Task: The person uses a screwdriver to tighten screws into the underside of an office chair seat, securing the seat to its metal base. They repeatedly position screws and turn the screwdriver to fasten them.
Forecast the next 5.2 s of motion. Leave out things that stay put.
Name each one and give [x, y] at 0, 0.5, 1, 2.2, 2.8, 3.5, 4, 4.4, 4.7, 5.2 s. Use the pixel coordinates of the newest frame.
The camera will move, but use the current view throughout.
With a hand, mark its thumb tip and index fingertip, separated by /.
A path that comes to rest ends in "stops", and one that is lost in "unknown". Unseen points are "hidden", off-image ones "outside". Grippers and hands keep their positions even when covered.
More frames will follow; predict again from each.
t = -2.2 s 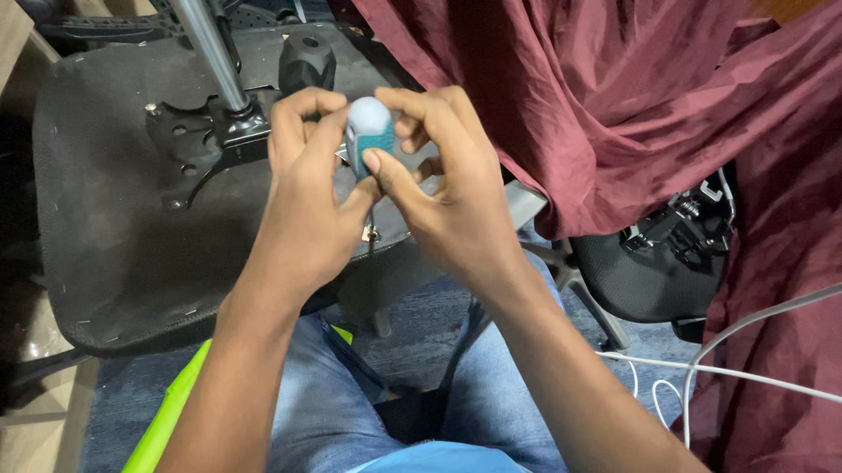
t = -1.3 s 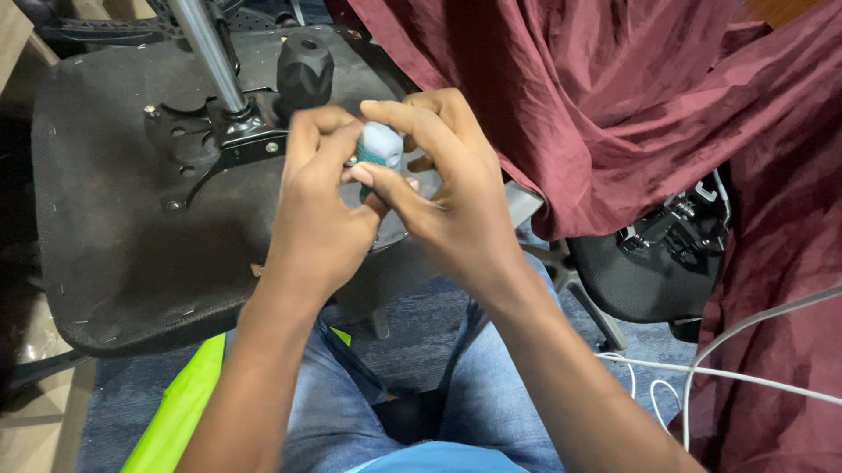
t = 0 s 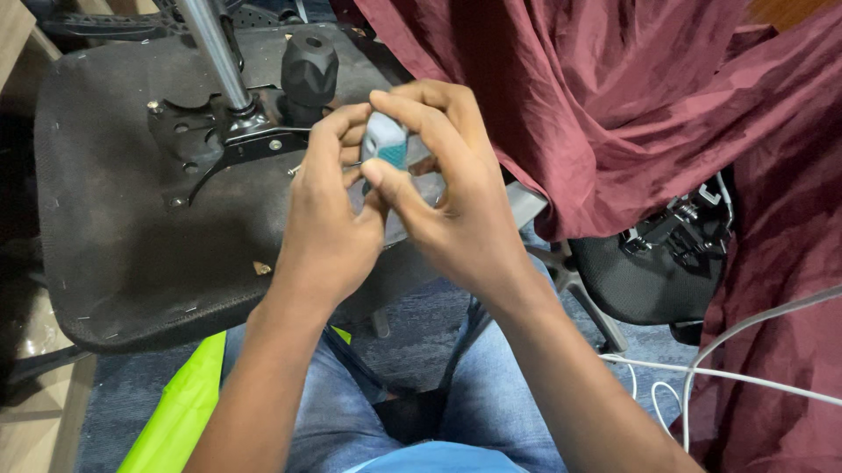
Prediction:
left hand: [391, 187]/[367, 110] [391, 181]/[375, 120] [389, 201]/[375, 131] [392, 196]/[385, 126] [401, 189]/[364, 143] [397, 178]/[376, 122] [379, 198]/[367, 124] [369, 193]/[362, 127] [380, 178]/[365, 118] [387, 204]/[373, 136]
right hand: [372, 175]/[383, 109] [386, 173]/[387, 110] [371, 166]/[383, 98] [381, 170]/[389, 98] [374, 158]/[394, 100] [375, 163]/[381, 108] [369, 162]/[377, 112] [364, 172]/[372, 112] [370, 173]/[372, 118] [362, 181]/[363, 119]

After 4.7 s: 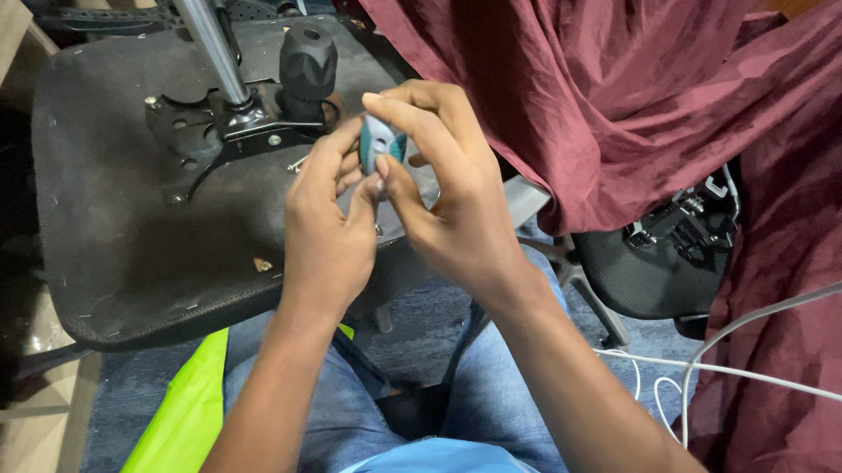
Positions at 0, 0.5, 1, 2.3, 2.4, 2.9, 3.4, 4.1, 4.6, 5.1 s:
teal and grey screwdriver: [380, 151] [383, 160] [381, 160] [377, 157] [380, 162] [381, 162] [386, 162] [377, 163] [389, 172] [375, 169]
left hand: [383, 174]/[369, 112] [390, 200]/[376, 131] [389, 184]/[375, 114] [387, 179]/[371, 116] [399, 187]/[370, 118] [408, 182]/[380, 122] [398, 182]/[350, 109] [377, 179]/[370, 121] [370, 177]/[373, 134] [375, 183]/[363, 135]

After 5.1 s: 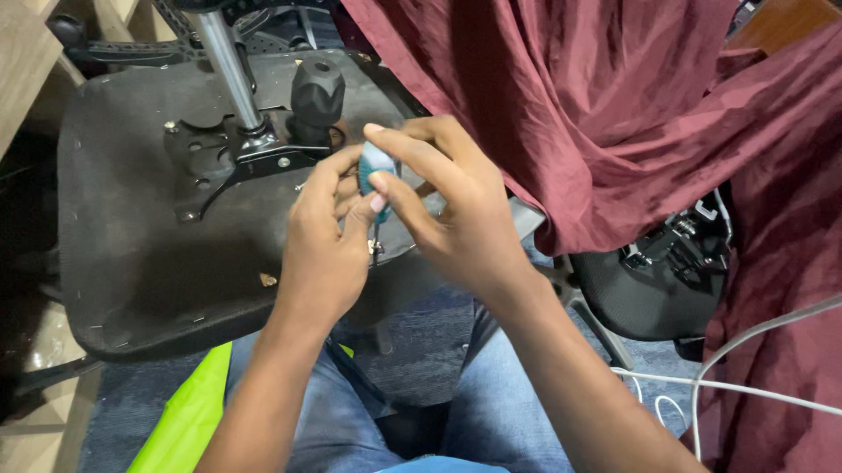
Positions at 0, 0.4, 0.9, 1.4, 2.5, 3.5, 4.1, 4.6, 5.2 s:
teal and grey screwdriver: [376, 183] [397, 182] [385, 181] [391, 176] [380, 184] [382, 179] [388, 180] [396, 193] [379, 200]
left hand: [376, 196]/[365, 151] [405, 223]/[379, 154] [389, 195]/[374, 145] [392, 202]/[379, 148] [390, 205]/[375, 151] [391, 192]/[373, 138] [380, 248]/[377, 234] stops
right hand: [379, 183]/[369, 127] [394, 174]/[399, 126] [394, 181]/[390, 135] [386, 193]/[391, 147] [368, 203]/[360, 144] [383, 191]/[375, 141] [375, 162]/[389, 116] [394, 154]/[409, 118] [376, 186]/[384, 157]

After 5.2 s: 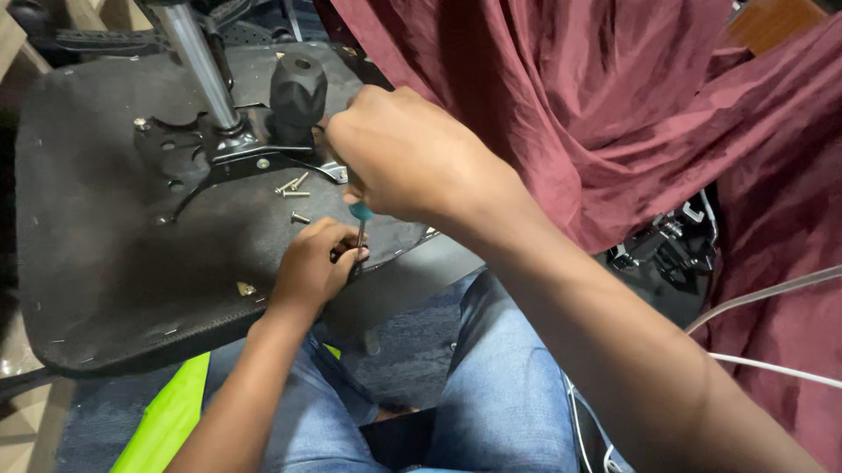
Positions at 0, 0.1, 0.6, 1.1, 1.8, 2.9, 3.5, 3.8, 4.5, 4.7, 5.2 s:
teal and grey screwdriver: [360, 204] [358, 202] [363, 184] [370, 198] [359, 177] [374, 177] [378, 185] [391, 175] [535, 153] [487, 162] [396, 172]
left hand: [364, 252]/[358, 238] [363, 252]/[357, 238] [361, 254]/[352, 238] [365, 252]/[356, 248] [363, 249]/[353, 246] [361, 256]/[355, 254] [361, 252]/[355, 250] [355, 247]/[349, 241] [331, 229]/[329, 224] [316, 237]/[308, 217] [358, 229]/[333, 203]
right hand: [357, 189]/[365, 159] [346, 189]/[360, 158] [376, 196]/[337, 157] [374, 177]/[377, 145] [291, 80]/[350, 132] [324, 78]/[370, 138] [408, 47]/[396, 125] [401, 96]/[413, 110] [606, 109]/[615, 108] [524, 120]/[552, 103] [422, 129]/[436, 114]

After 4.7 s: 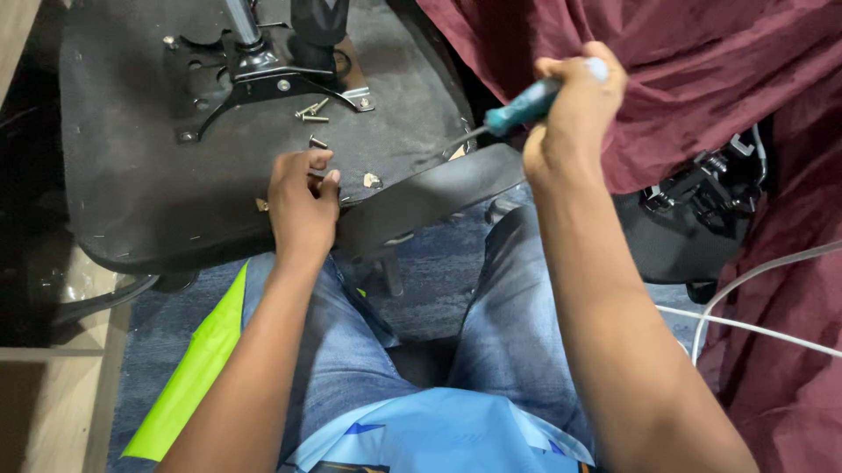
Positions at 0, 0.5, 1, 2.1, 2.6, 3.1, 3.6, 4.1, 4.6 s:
teal and grey screwdriver: [520, 108] [420, 115] [214, 136] [199, 152] stops
long silver screw: [314, 120] [314, 120] [314, 120] [314, 120] [295, 104] [253, 112] [309, 145] [305, 173] [271, 181]
black office chair seat with metal base: [222, 142] [222, 142] [222, 142] [222, 142] [222, 142] [222, 142] [222, 142] [189, 143] [200, 137]
left hand: [335, 177]/[327, 156] [377, 163]/[352, 135] [214, 186]/[213, 177] [289, 101]/[287, 101] [278, 111]/[279, 100] [254, 125]/[247, 98] [349, 148]/[361, 131] [317, 169]/[324, 146] [283, 183]/[260, 158]
right hand: [566, 56]/[600, 37] [452, 57]/[468, 43] [399, 77]/[415, 50] [413, 126]/[410, 117] [415, 130]/[412, 120] [415, 126]/[412, 117] [391, 145]/[395, 140] [378, 152]/[393, 159] [372, 160]/[397, 187]

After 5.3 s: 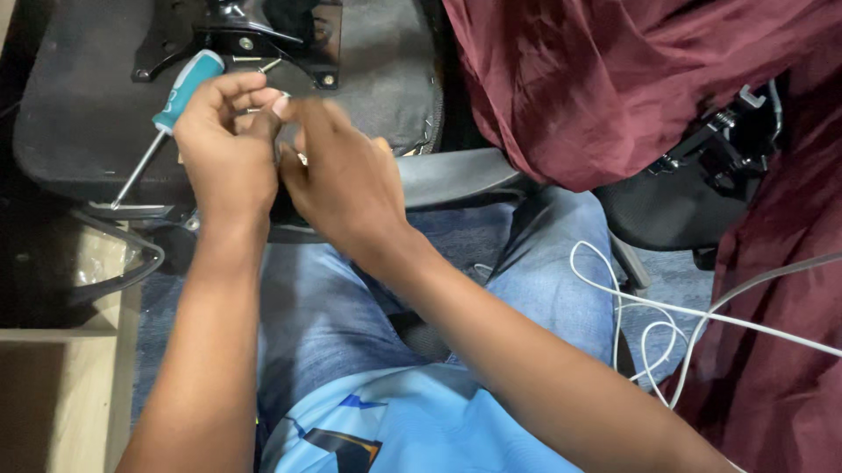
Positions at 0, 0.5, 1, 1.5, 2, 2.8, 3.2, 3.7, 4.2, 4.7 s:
long silver screw: [282, 99] [349, 114] [432, 118] [417, 132] [415, 137] hidden hidden hidden hidden hidden
left hand: [278, 106]/[262, 82] [326, 118]/[319, 89] [355, 131]/[352, 119] [352, 125]/[347, 123] [351, 121]/[343, 122] [349, 120]/[344, 124] [350, 121]/[345, 129] [403, 113]/[397, 119] [433, 105]/[444, 104] [415, 115]/[416, 102]
right hand: [282, 149]/[294, 124] [360, 117]/[361, 106] [421, 135]/[419, 125] [406, 153]/[418, 138] [405, 152]/[412, 138] [402, 148]/[425, 136] [404, 148]/[429, 134] [446, 138]/[450, 121] [485, 119]/[484, 106] [469, 126]/[485, 91]

